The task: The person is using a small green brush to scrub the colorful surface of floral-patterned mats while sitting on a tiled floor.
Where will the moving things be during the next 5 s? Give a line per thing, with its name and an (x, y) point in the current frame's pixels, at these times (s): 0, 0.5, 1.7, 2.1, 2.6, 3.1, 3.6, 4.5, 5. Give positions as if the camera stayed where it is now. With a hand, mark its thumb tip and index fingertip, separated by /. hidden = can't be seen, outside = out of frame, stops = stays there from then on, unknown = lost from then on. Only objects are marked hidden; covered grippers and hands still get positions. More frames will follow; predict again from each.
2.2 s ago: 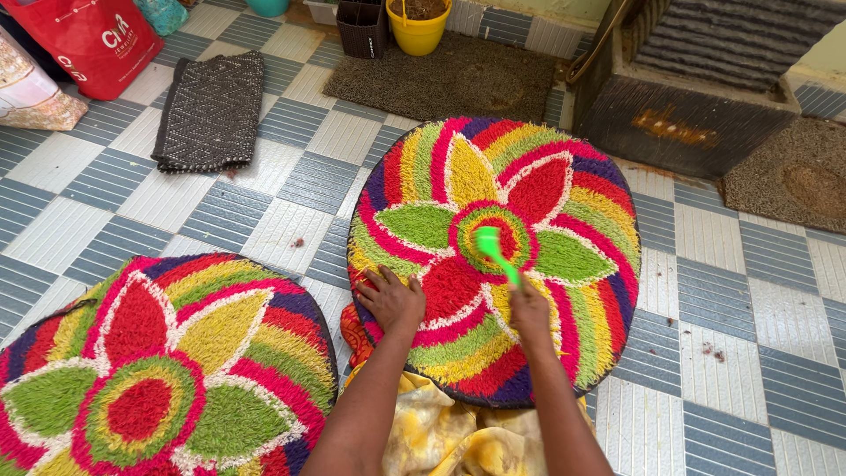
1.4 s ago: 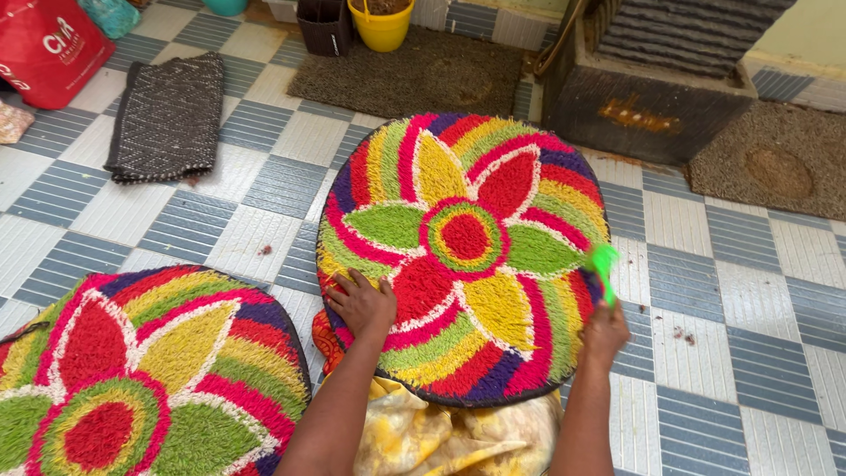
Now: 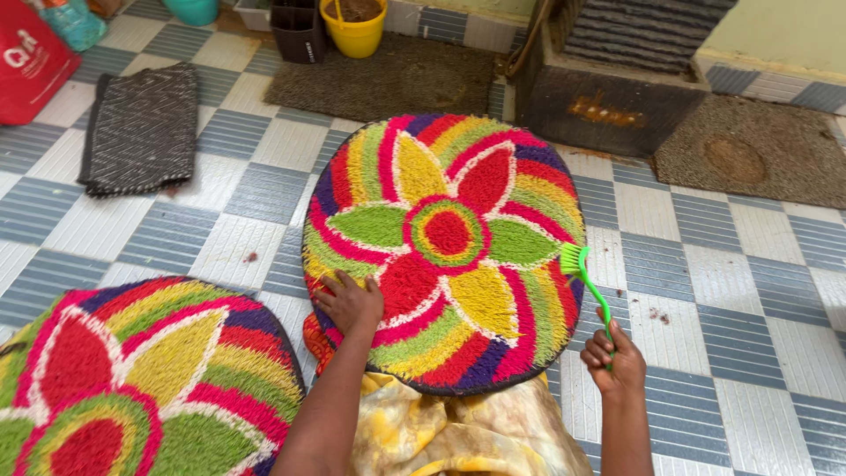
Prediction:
small green scrub brush: (586, 279) (617, 346) (459, 236) (528, 193) (541, 172) (523, 148) (538, 135) (593, 186) (567, 194)
right hand: (615, 322)/(601, 315) (634, 388)/(625, 384) (485, 266)/(486, 255) (523, 224)/(525, 216) (546, 203)/(541, 204) (525, 174)/(527, 168) (533, 157)/(530, 157) (577, 205)/(581, 202) (572, 226)/(563, 228)

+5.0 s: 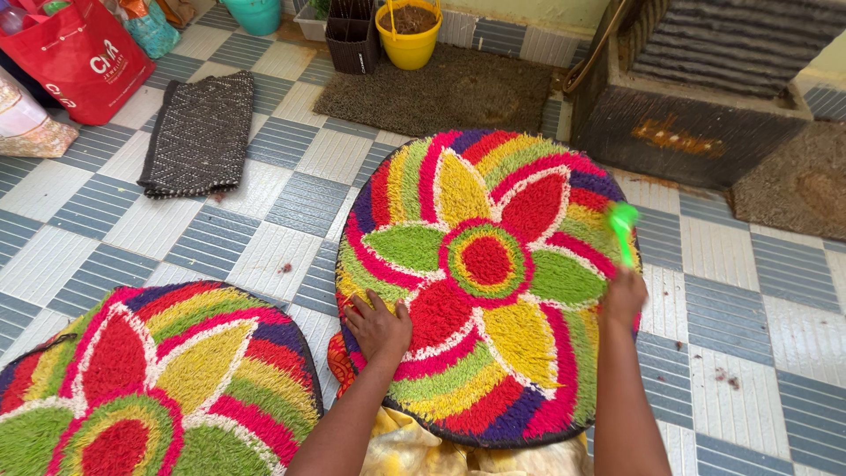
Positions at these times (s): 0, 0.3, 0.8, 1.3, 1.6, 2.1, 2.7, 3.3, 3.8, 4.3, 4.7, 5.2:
small green scrub brush: (623, 231) (634, 258) (626, 322) (606, 377) (661, 409) (634, 395) (506, 357) (449, 308) (472, 264) (479, 260) (414, 252) (445, 221)
right hand: (626, 268)/(616, 269) (628, 292)/(621, 297) (636, 365)/(631, 374) (639, 437)/(626, 431) (664, 460)/(647, 453) (645, 454)/(630, 451) (519, 401)/(524, 386) (478, 344)/(472, 338) (480, 301)/(479, 304) (480, 293)/(486, 276) (417, 287)/(421, 274) (440, 256)/(442, 242)

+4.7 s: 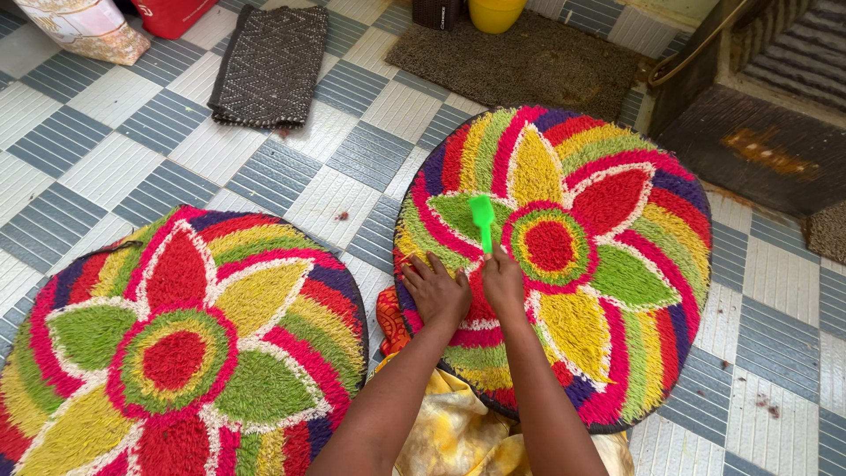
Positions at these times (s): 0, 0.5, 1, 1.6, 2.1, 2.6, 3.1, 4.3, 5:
small green scrub brush: (485, 222) (521, 197) (537, 186) (470, 174) (481, 199) (489, 272) (501, 339) (633, 425) (716, 453)
left hand: (458, 270)/(426, 252) (457, 269)/(425, 252) (458, 268)/(426, 251) (460, 267)/(427, 250) (458, 265)/(423, 249) (414, 254)/(415, 250) (463, 282)/(443, 267) (489, 316)/(464, 288) (494, 321)/(464, 289)
right hand: (484, 258)/(487, 246) (509, 231)/(512, 218) (531, 217)/(539, 203) (483, 208)/(484, 194) (496, 231)/(498, 220) (512, 306)/(513, 296) (534, 380)/(530, 363) outside/(665, 467) outside

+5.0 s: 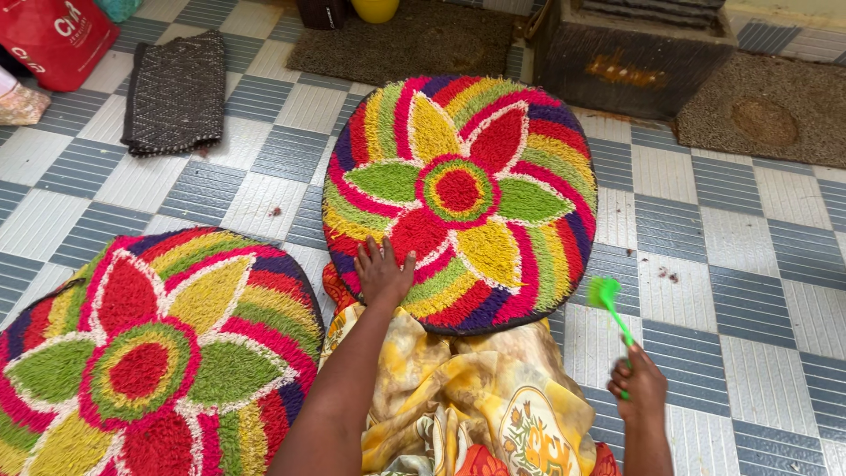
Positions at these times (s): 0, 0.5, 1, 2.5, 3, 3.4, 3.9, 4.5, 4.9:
small green scrub brush: (611, 307) (596, 282) (492, 300) (585, 258) (604, 261) (620, 255) (483, 220) (596, 227) (581, 229)
right hand: (632, 346)/(622, 339) (600, 321)/(602, 309) (535, 315)/(527, 305) (598, 296)/(593, 288) (608, 293)/(610, 283) (611, 280)/(615, 273) (500, 247)/(504, 233) (588, 250)/(585, 250) (586, 256)/(581, 263)

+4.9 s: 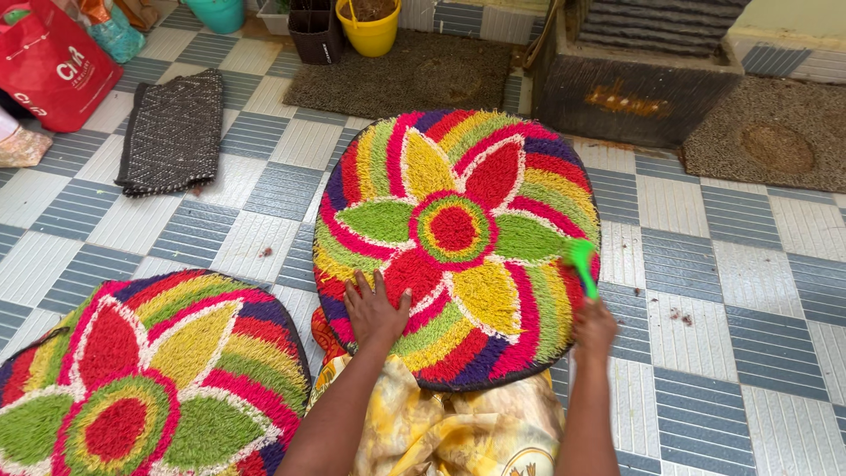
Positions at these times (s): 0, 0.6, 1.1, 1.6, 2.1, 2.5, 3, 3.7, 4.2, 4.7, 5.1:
small green scrub brush: (583, 267) (655, 316) (502, 269) (479, 243) (529, 222) (565, 224) (567, 269) (607, 334) (603, 358) (566, 331) (547, 287)
right hand: (590, 296)/(584, 303) (642, 333)/(638, 329) (522, 296)/(523, 289) (492, 270)/(495, 261) (540, 252)/(538, 248) (568, 256)/(571, 245) (579, 305)/(581, 293) (624, 379)/(616, 367) (619, 413)/(613, 400) (579, 379)/(577, 374) (547, 322)/(548, 312)

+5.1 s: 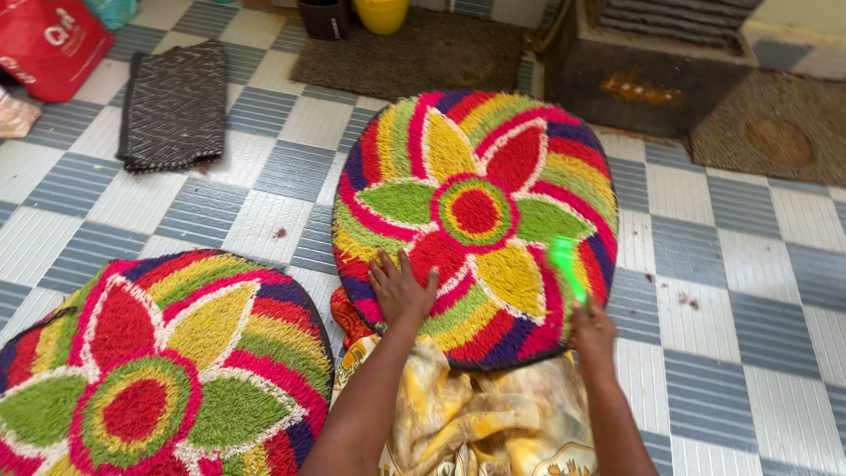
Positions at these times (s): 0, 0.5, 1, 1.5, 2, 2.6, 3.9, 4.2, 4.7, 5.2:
small green scrub brush: (568, 268) (533, 214) (490, 193) (573, 172) (651, 228) (617, 281) (572, 329) (604, 301) (561, 248) (533, 221)
right hand: (569, 302)/(568, 293) (531, 243)/(532, 235) (496, 220)/(494, 215) (570, 199)/(574, 195) (649, 249)/(640, 255) (634, 321)/(631, 313) (610, 379)/(605, 366) (623, 345)/(624, 334) (583, 283)/(581, 276) (553, 253)/(554, 245)

